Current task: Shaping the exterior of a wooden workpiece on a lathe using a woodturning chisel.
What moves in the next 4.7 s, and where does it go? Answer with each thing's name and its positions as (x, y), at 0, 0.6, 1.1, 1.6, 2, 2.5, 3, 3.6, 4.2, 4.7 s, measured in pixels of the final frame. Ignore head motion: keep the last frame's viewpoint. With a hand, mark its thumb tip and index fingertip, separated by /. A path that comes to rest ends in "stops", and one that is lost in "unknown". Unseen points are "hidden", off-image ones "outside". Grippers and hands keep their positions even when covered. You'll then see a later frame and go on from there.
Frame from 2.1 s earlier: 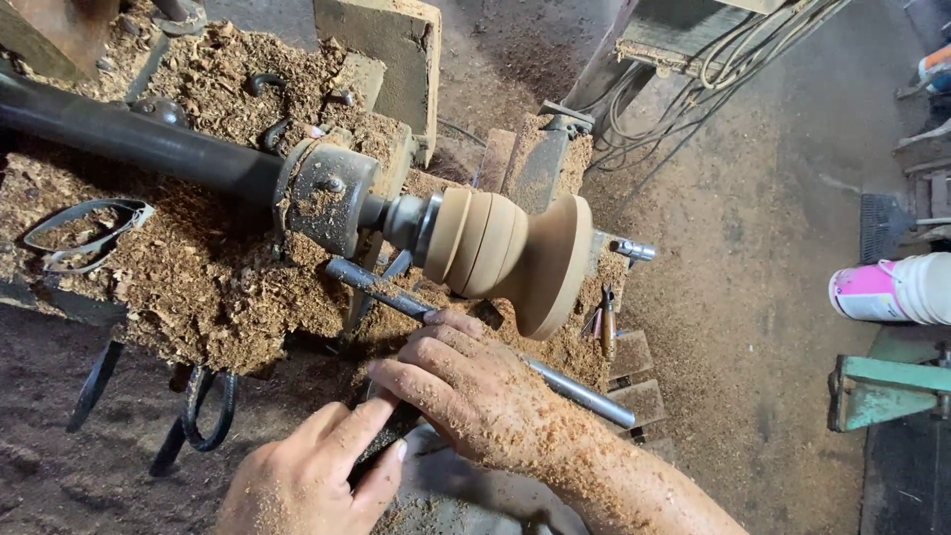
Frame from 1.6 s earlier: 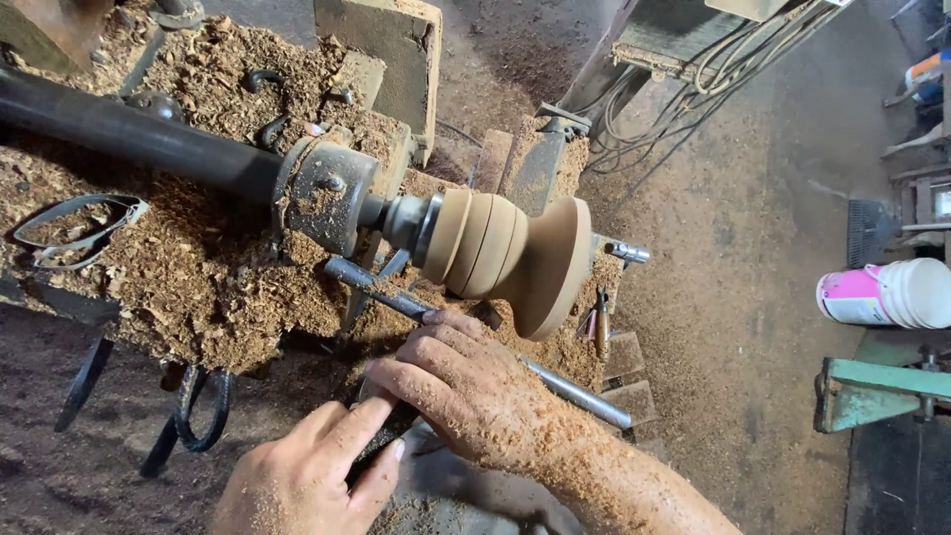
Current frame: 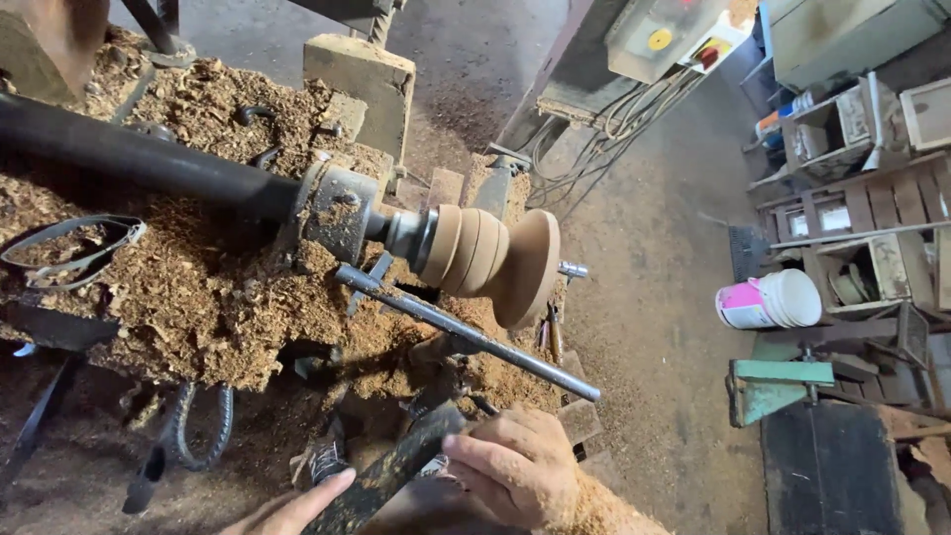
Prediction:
flat steel woodturning chisel with dark handle: (389, 473) (508, 490) (518, 466) (515, 461) (517, 459) (517, 460) (515, 459) (508, 461) (509, 465) (376, 487)
left hand: outside/(350, 464) (493, 521)/(462, 465) (514, 492)/(468, 448) (516, 481)/(468, 450) (520, 482)/(480, 447) (517, 484)/(481, 442) (515, 485)/(476, 445) (514, 482)/(475, 444) (510, 483)/(469, 441) (368, 531)/(359, 502)
right hand: (450, 460)/(448, 438) (522, 468)/(480, 456) (519, 450)/(481, 439) (518, 439)/(479, 433) (521, 442)/(478, 434) (522, 436)/(481, 434) (523, 441)/(480, 434) (513, 436)/(478, 433) (516, 444)/(477, 440) (558, 503)/(529, 496)

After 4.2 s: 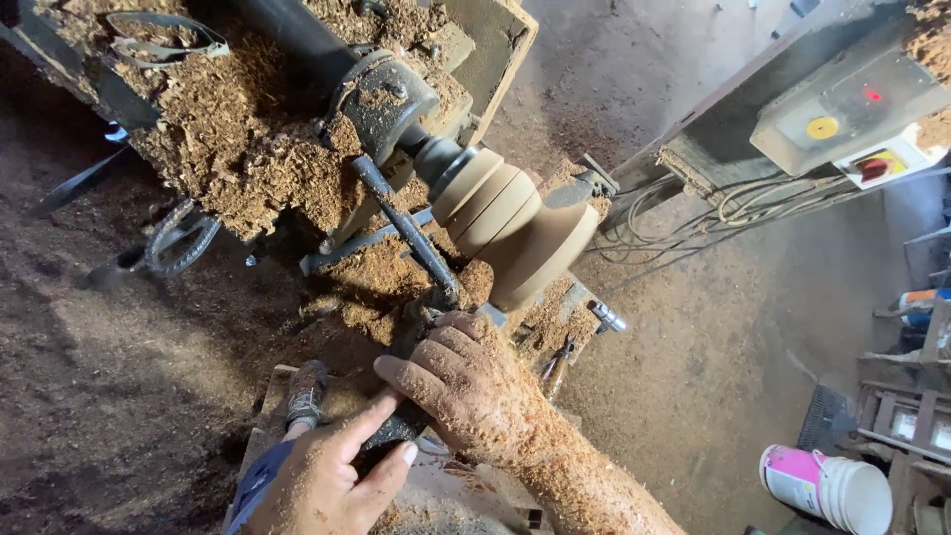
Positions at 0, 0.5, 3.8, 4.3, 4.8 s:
flat steel woodturning chisel with dark handle: (404, 419) (293, 392) (393, 264) stops
left hand: (405, 450)/(394, 391) (263, 426)/(275, 399) unknown
right hand: (412, 387)/(379, 365) (417, 469)/(394, 447) unknown

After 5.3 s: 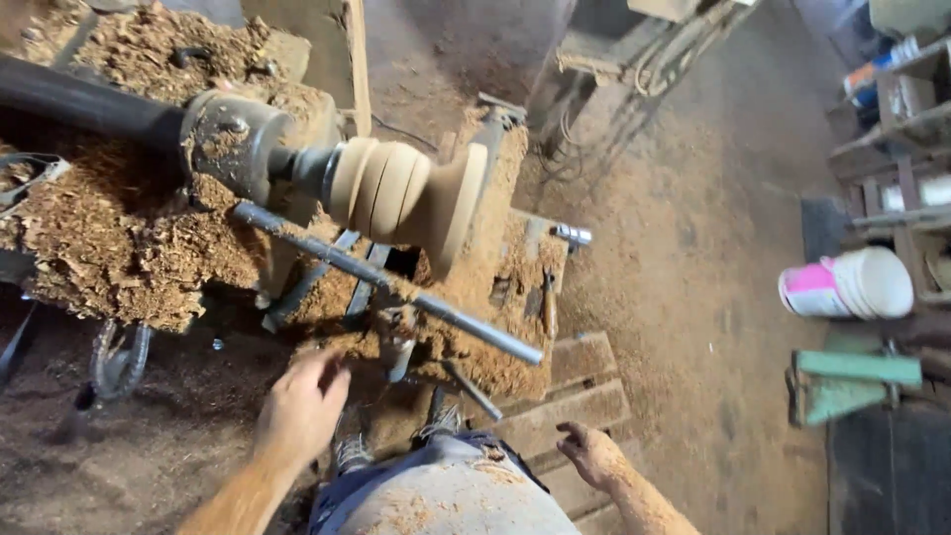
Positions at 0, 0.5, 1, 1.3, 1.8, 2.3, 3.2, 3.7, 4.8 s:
flat steel woodturning chisel with dark handle: (361, 294) (358, 298) (358, 300) (301, 400) (318, 436) (347, 401) (348, 383) (335, 377) (293, 328)
left hand: (342, 374)/(337, 354) (364, 321)/(354, 292) (355, 309)/(358, 326) (281, 452)/(304, 454) (317, 479)/(359, 460) (373, 445)/(346, 370) (355, 429)/(343, 372) (336, 416)/(331, 372) (298, 357)/(305, 312)
right hand: (560, 440)/(558, 429) (590, 444)/(588, 430) (586, 400)/(582, 393) (570, 334)/(551, 321) (278, 397)/(256, 384) (336, 356)/(314, 340) (341, 342)/(318, 330) (333, 333)/(305, 319) (304, 314)/(285, 275)

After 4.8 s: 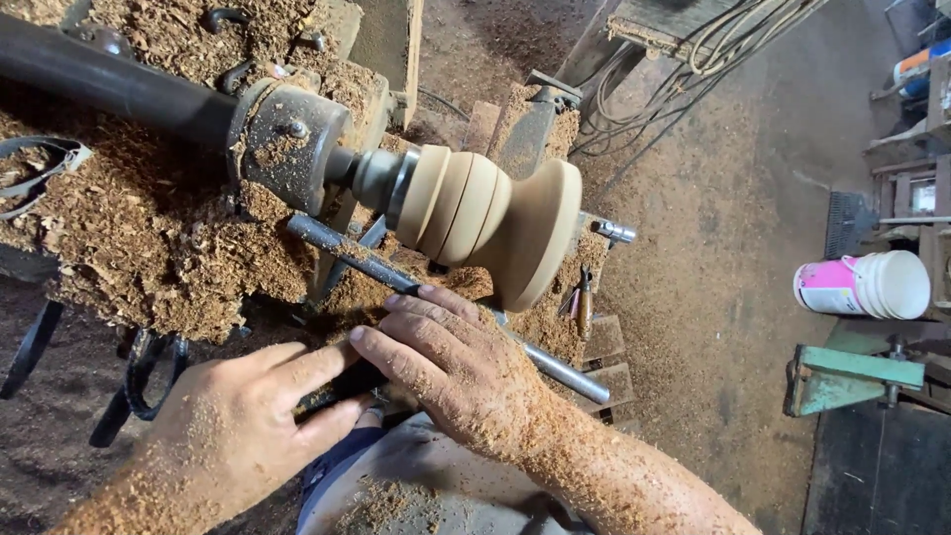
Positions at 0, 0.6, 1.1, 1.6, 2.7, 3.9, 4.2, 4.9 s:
flat steel woodturning chisel with dark handle: (357, 379) (385, 406) (414, 439) (442, 449) (390, 409) (359, 361) (363, 377) (415, 427)
left hand: (353, 397)/(361, 345) (382, 428)/(374, 393) (419, 459)/(404, 410) (447, 468)/(426, 419) (390, 428)/(385, 399) (344, 375)/(368, 345) (351, 400)/(364, 367) (420, 451)/(405, 405)
right hand: (382, 383)/(359, 334) (409, 390)/(362, 364) (431, 428)/(378, 401) (457, 430)/(401, 420) (408, 387)/(367, 366) (393, 345)/(360, 313) (395, 351)/(362, 326) (431, 402)/(385, 386)

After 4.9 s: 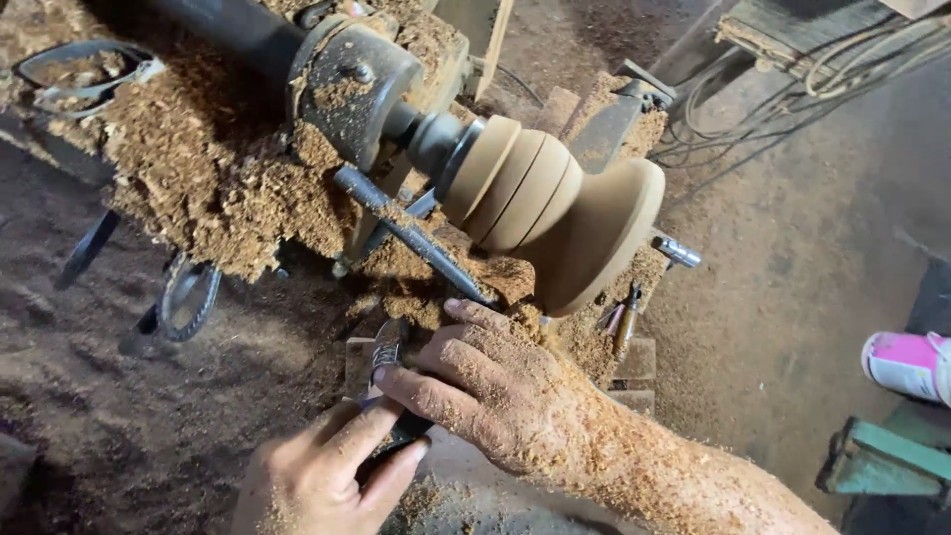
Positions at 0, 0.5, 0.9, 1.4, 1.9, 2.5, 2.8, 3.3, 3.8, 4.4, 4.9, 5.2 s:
flat steel woodturning chisel with dark handle: (412, 424) (438, 454) (450, 464) (423, 440) (395, 405) (376, 368) (369, 348) (365, 332) (363, 323) (364, 342) (375, 373) (392, 396)
left hand: (414, 446)/(408, 394) (442, 466)/(428, 412) (456, 476)/(434, 424) (424, 453)/(416, 406) (396, 419)/(403, 381) (369, 380)/(388, 346) (358, 364)/(368, 349) (365, 357)/(377, 315) (365, 343)/(384, 313) (349, 363)/(382, 312) (374, 403)/(383, 340) (394, 411)/(392, 359)
right hand: (431, 406)/(387, 375) (451, 431)/(402, 409) (465, 441)/(415, 420) (451, 418)/(398, 392) (426, 387)/(379, 351) (414, 360)/(378, 315) (418, 338)/(380, 298) (412, 336)/(382, 282) (415, 322)/(382, 276) (413, 329)/(381, 283) (418, 396)/(376, 308) (426, 388)/(382, 339)

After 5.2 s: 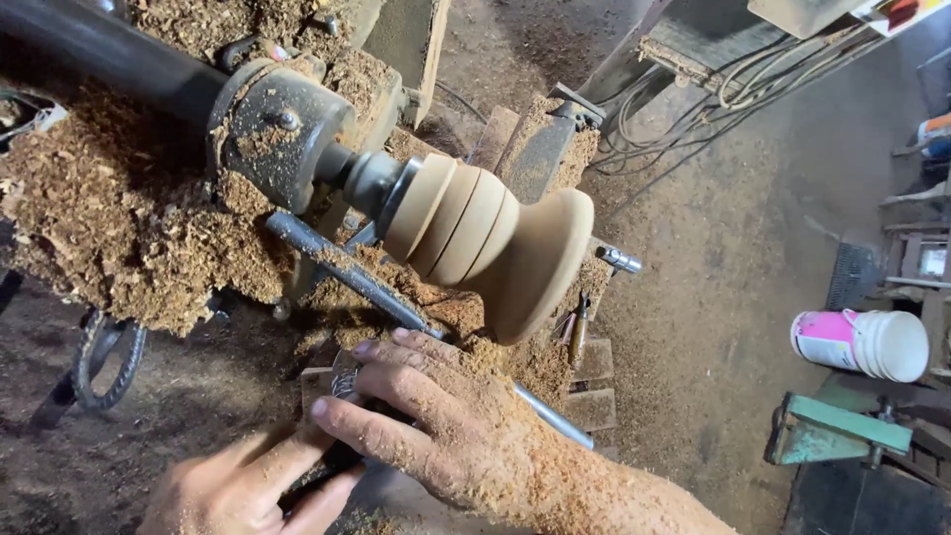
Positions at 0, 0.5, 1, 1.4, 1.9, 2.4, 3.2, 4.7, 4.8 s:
flat steel woodturning chisel with dark handle: (342, 455) (371, 485) (397, 511) (414, 520) (420, 526) (409, 522) (360, 488) (337, 443) (338, 432)
left hand: (349, 462)/(342, 409) (367, 490)/(362, 444) (398, 503)/(383, 478) (415, 515)/(399, 485) (427, 521)/(405, 487) (412, 515)/(403, 513) (360, 478)/(359, 440) (250, 497)/(289, 432) (271, 493)/(297, 408)
right hand: (373, 452)/(323, 405) (395, 467)/(343, 444) (416, 488)/(357, 470) (423, 502)/(364, 484) (428, 514)/(369, 488) (409, 507)/(368, 490) (377, 458)/(325, 442) (372, 470)/(366, 433) (377, 432)/(356, 397)

